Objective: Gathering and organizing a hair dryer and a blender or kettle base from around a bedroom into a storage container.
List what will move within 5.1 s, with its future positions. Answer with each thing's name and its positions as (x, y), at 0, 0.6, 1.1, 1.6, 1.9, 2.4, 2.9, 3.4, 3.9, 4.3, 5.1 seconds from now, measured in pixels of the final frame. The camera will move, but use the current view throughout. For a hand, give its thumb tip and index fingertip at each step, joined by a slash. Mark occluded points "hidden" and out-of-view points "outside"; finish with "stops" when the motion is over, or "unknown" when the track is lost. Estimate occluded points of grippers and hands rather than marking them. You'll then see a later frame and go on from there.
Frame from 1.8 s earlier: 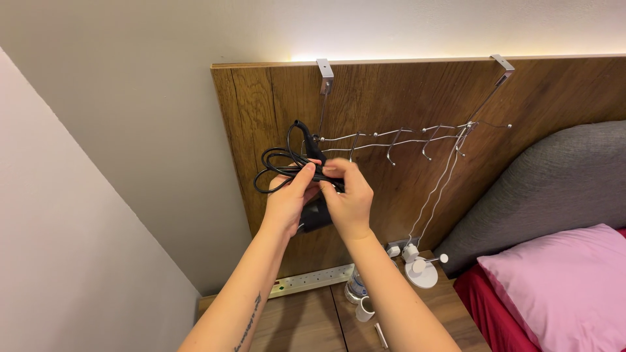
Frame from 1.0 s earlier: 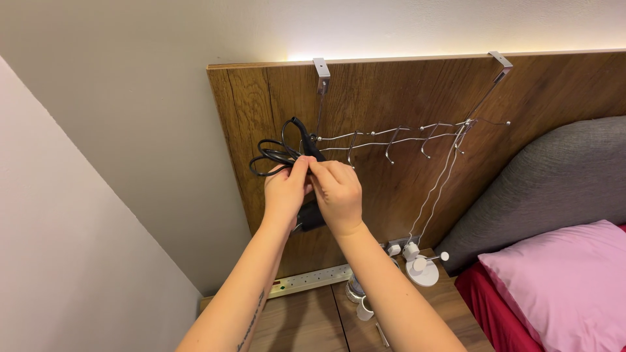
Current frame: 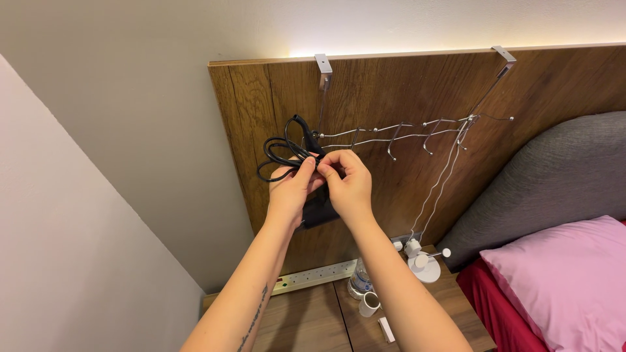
left hand: (310, 159)/(317, 159) (321, 162)/(321, 156) (314, 155)/(318, 149) (302, 151)/(310, 152) (302, 150)/(310, 158) (304, 154)/(309, 158) (303, 155)/(306, 159) (315, 159)/(313, 159) (310, 148)/(311, 160) (307, 151)/(307, 161) (311, 165)/(301, 155)
right hand: (322, 166)/(325, 166) (324, 160)/(327, 159) (323, 155)/(324, 151) (311, 156)/(312, 152) (309, 169)/(308, 158) (310, 168)/(318, 154) (310, 174)/(317, 158) (326, 171)/(320, 165) (325, 167)/(317, 169) (320, 170)/(334, 151) (300, 147)/(320, 119)

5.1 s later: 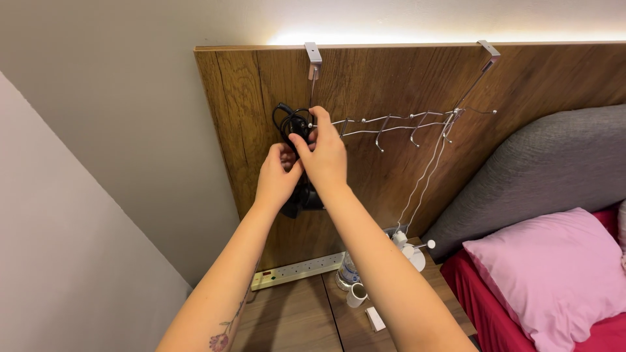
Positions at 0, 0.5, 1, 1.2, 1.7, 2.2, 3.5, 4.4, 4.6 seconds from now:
black hair dryer with cord: (302, 181) (303, 163) (296, 180) (296, 180) hidden hidden hidden hidden hidden
left hand: (303, 156)/(293, 147) (308, 174)/(292, 156) (342, 304)/(346, 285) outside outside outside outside outside outside
right hand: (293, 138)/(312, 110) (300, 147)/(338, 113) (351, 295)/(370, 279) outside outside outside outside outside outside

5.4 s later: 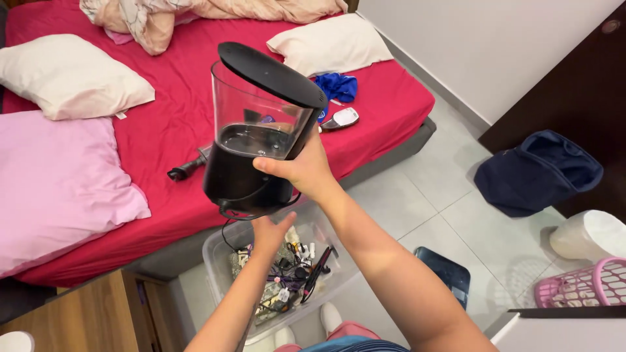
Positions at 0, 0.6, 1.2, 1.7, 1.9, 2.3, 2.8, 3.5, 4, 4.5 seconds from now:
black corded appliance with clear tank: (260, 137) (266, 145) (299, 169) (292, 205) (286, 231) (290, 186) (315, 193) (273, 270) outside outside
left hand: (295, 215)/(273, 201) (293, 210)/(285, 193) (233, 220)/(232, 224) (246, 195)/(255, 194) (262, 196)/(271, 182) (280, 239)/(278, 231) (229, 250)/(241, 254) outside outside outside
right hand: (258, 168)/(286, 111) (272, 171)/(291, 108) (305, 192)/(315, 139) (311, 226)/(294, 179) (311, 242)/(285, 199) (318, 213)/(298, 154) (342, 222)/(324, 169) (313, 315)/(274, 257) outside outside

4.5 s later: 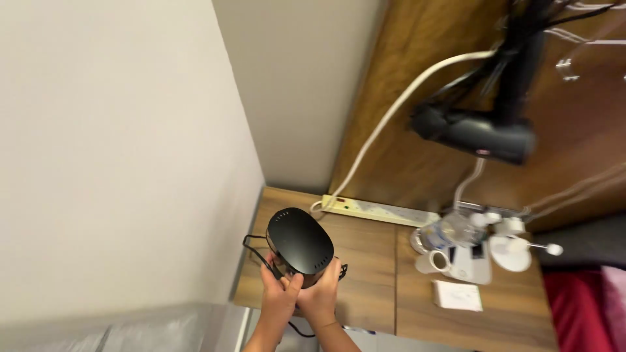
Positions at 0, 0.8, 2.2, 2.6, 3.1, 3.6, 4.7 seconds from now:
black corded appliance with clear tank: (299, 246) (282, 199) (269, 203) (277, 207) (294, 185) (285, 186) (294, 175)
left hand: (300, 272)/(275, 253) (270, 210)/(268, 196) (254, 206)/(253, 200) (275, 217)/(265, 219) (279, 183)/(283, 179) (258, 183)/(260, 182) (291, 199)/(282, 164)
right hand: (283, 275)/(316, 253) (275, 231)/(300, 209) (278, 190)/(281, 185) (298, 193)/(296, 203) (321, 183)/(315, 181) (316, 203)/(314, 199) (312, 178)/(311, 168)

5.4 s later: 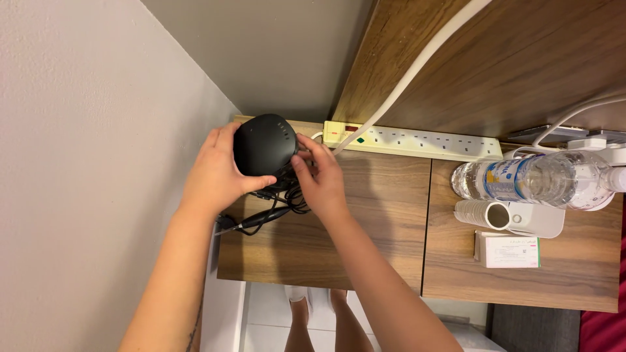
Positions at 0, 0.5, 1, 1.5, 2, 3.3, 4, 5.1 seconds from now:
black corded appliance with clear tank: (265, 150) (280, 155) (255, 159) (255, 159) (255, 159) (253, 160) (247, 170) (206, 123)
left hand: (272, 183)/(236, 125) (290, 188)/(254, 126) (265, 229)/(265, 216) (253, 235)/(245, 218) (240, 249)/(238, 242) (285, 186)/(237, 145) (281, 199)/(229, 172) (245, 161)/(219, 142)
right hand: (292, 161)/(298, 135) (304, 148)/(307, 120) (306, 213)/(301, 206) (266, 227)/(257, 216) (322, 244)/(311, 224) (298, 184)/(307, 171) (293, 175)/(306, 157) (270, 149)/(278, 135)

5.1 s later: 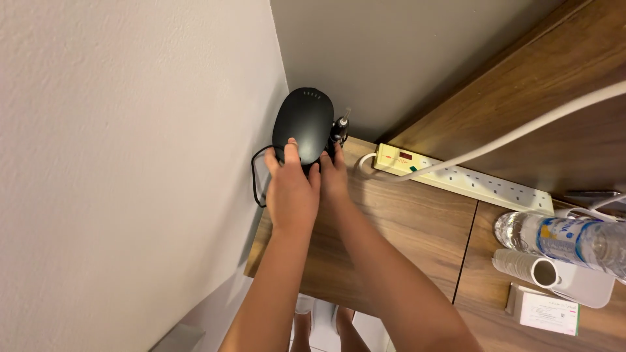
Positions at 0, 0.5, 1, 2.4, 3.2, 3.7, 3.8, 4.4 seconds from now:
black corded appliance with clear tank: (303, 127) (288, 135) stops
left hand: (315, 165)/(291, 142) (284, 211)/(255, 194) (256, 286)/(261, 272) (324, 179)/(322, 184) (327, 205)/(311, 171) (330, 208)/(318, 162) (320, 200)/(312, 163) (228, 186)/(253, 172)
right hand: (325, 153)/(332, 139) (332, 153)/(348, 144) (305, 338)/(299, 329) (338, 33)/(327, 12) outside (245, 59)/(219, 42) (238, 51)/(216, 31) (235, 185)/(242, 143)

